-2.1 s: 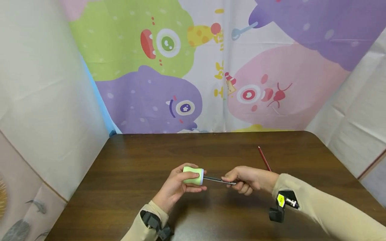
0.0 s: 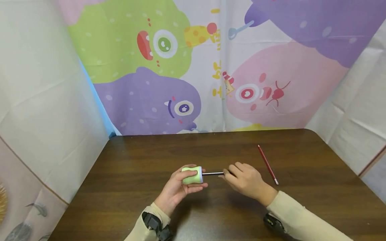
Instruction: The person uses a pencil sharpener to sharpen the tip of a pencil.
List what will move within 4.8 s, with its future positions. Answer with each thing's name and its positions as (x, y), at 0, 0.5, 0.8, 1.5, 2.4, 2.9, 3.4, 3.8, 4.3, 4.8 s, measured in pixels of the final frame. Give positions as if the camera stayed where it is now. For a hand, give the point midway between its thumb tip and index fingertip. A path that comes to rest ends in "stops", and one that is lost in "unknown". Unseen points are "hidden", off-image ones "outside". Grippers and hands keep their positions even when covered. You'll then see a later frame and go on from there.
green pencil sharpener: (192, 175) (194, 177) (194, 177) (187, 171) (188, 172) (189, 172) (189, 172) (189, 172) (187, 170) (186, 165)
black pencil: (217, 173) (217, 176) (218, 178) (233, 175) (267, 155) (273, 159) (278, 162) (278, 163) (278, 167) (278, 167)
left hand: (194, 167) (196, 168) (197, 169) (189, 164) (190, 165) (191, 165) (191, 165) (191, 165) (192, 163) (188, 159)
right hand: (221, 170) (221, 174) (222, 177) (238, 176) (257, 148) unknown

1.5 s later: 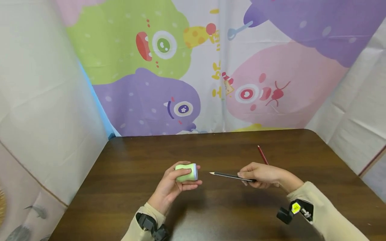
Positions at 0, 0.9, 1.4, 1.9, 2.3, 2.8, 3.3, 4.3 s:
green pencil sharpener: (187, 172) (188, 173) (188, 174) (189, 173) (189, 173) (187, 171) (185, 166) (184, 160)
black pencil: (233, 177) (267, 155) (273, 160) (278, 163) (277, 164) (278, 168) stops
left hand: (189, 165) (190, 166) (190, 166) (190, 166) (190, 166) (191, 164) (188, 159) (183, 156)
right hand: (238, 177) (256, 149) unknown

